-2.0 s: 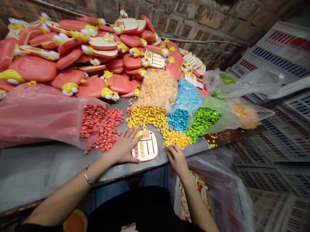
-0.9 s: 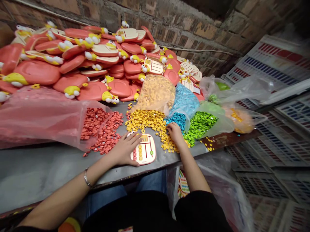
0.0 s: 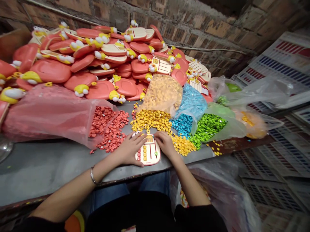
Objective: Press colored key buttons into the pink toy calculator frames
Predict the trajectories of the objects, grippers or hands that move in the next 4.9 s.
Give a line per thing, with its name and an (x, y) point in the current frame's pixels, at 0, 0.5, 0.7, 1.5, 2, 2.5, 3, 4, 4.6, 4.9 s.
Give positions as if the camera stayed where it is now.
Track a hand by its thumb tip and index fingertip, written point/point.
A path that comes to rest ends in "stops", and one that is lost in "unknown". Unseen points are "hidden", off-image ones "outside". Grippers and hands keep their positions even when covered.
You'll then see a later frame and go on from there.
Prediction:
blue key button: (165, 139) (156, 152) (151, 158) stops
blue key button: hidden hidden hidden (176, 124) (155, 138) (154, 137) (154, 138) (151, 154) stops
blue key button: hidden hidden hidden hidden hidden hidden hidden (174, 124) (154, 137) (154, 137)
right hand: (155, 137)/(154, 139) (151, 144)/(149, 147) (155, 151)/(154, 152) (176, 126)/(173, 124) (155, 138)/(154, 140) (153, 139)/(152, 140) (153, 139)/(153, 139) (175, 126)/(173, 125) (155, 137)/(153, 139) (155, 138)/(153, 140)

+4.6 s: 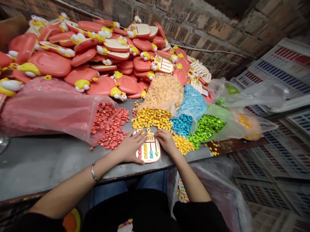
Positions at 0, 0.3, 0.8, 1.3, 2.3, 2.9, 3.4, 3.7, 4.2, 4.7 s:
blue key button: (155, 135) (155, 136) (151, 147) stops
blue key button: hidden hidden hidden hidden (174, 132) (154, 136) (151, 145) stops
green key button: hidden hidden hidden hidden hidden hidden hidden hidden (202, 141) (159, 135)
right hand: (156, 136)/(154, 138) (156, 136)/(154, 138) (151, 147)/(149, 146) (173, 127)/(170, 126) (176, 133)/(173, 133) (155, 136)/(153, 140) (151, 145)/(147, 146) (195, 138)/(192, 137) (200, 141)/(199, 138) (159, 135)/(156, 134)

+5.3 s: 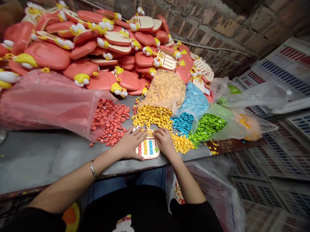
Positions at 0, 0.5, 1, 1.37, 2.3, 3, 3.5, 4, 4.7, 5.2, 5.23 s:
green key button: (154, 132) (157, 147) stops
green key button: hidden (156, 129) (156, 144) stops
green key button: hidden hidden hidden (157, 132) (155, 141) stops
right hand: (155, 136)/(152, 137) (156, 130)/(153, 129) (160, 135)/(157, 134) (158, 132)/(155, 132) (179, 133)/(177, 133) (164, 145)/(161, 146) (155, 132)/(152, 135) (156, 131)/(152, 130) (155, 130)/(152, 132) (154, 133)/(153, 135) (154, 133)/(153, 135)

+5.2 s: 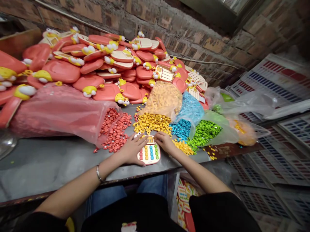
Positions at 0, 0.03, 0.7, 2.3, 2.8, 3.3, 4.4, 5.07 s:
pink toy calculator frame: (149, 150) (149, 150) (148, 150) (166, 168) hidden hidden hidden hidden
pink toy calculator frame: (108, 93) (108, 93) (108, 93) (108, 93) (108, 93) (108, 93) (151, 153) (145, 153)
green key button: (157, 157) (157, 157) (157, 157) (167, 182) hidden hidden hidden hidden
blue key button: (152, 158) (152, 158) (152, 158) (162, 179) hidden hidden hidden hidden
blue key button: (152, 154) (152, 154) (152, 154) (165, 175) hidden hidden hidden hidden
blue key button: (151, 150) (151, 150) (151, 150) (167, 172) hidden hidden hidden hidden
blue key button: (151, 147) (151, 147) (151, 147) (169, 169) hidden hidden hidden hidden
green key button: (157, 153) (157, 153) (157, 153) (170, 180) hidden hidden hidden hidden
green key button: (156, 150) (156, 150) (156, 150) (173, 178) hidden hidden hidden hidden
green key button: (156, 146) (156, 146) (156, 146) (175, 173) hidden hidden hidden hidden
left hand: (146, 166)/(149, 141) (145, 167)/(149, 141) (145, 167)/(149, 141) (146, 163)/(155, 142) (143, 150)/(146, 139) (136, 144)/(137, 137) (132, 136)/(132, 132) (127, 136)/(126, 138)
right hand: (154, 139)/(153, 141) (154, 139)/(153, 141) (154, 139)/(154, 140) (180, 160)/(172, 156) unknown

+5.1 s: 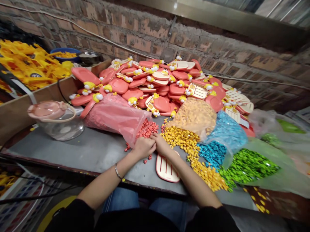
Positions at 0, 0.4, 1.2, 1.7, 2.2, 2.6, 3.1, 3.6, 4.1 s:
red key button: hidden hidden (179, 155) (176, 153) (176, 159) (163, 172) stops
red key button: hidden hidden hidden hidden hidden hidden (155, 135) (180, 153) (178, 159)
left hand: (154, 144)/(152, 146) (154, 146)/(150, 150) (160, 173)/(168, 151) (161, 176)/(167, 151) (162, 176)/(168, 149) (162, 177)/(169, 153) (162, 177)/(168, 156) (164, 181)/(171, 155) (164, 179)/(170, 152)
right hand: (152, 142)/(149, 143) (151, 140)/(149, 141) (181, 157)/(177, 157) (178, 153)/(174, 155) (176, 159)/(173, 159) (162, 169)/(161, 167) (156, 138)/(153, 139) (183, 154)/(179, 153) (180, 159)/(178, 162)

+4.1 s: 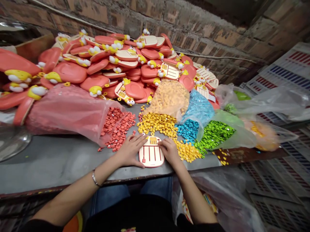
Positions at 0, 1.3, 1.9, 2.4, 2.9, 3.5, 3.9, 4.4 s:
red key button: (158, 144) (143, 156) stops
red key button: hidden (132, 127) (157, 138) (143, 145) (143, 152) stops
red key button: hidden hidden hidden hidden hidden (139, 114) (158, 137) (153, 145)
right hand: (159, 144)/(158, 146) (135, 129)/(133, 131) (157, 137)/(157, 140) (144, 146)/(144, 145) (139, 119)/(137, 119) (140, 118)/(138, 118) (159, 137)/(158, 138) (153, 145)/(152, 147)

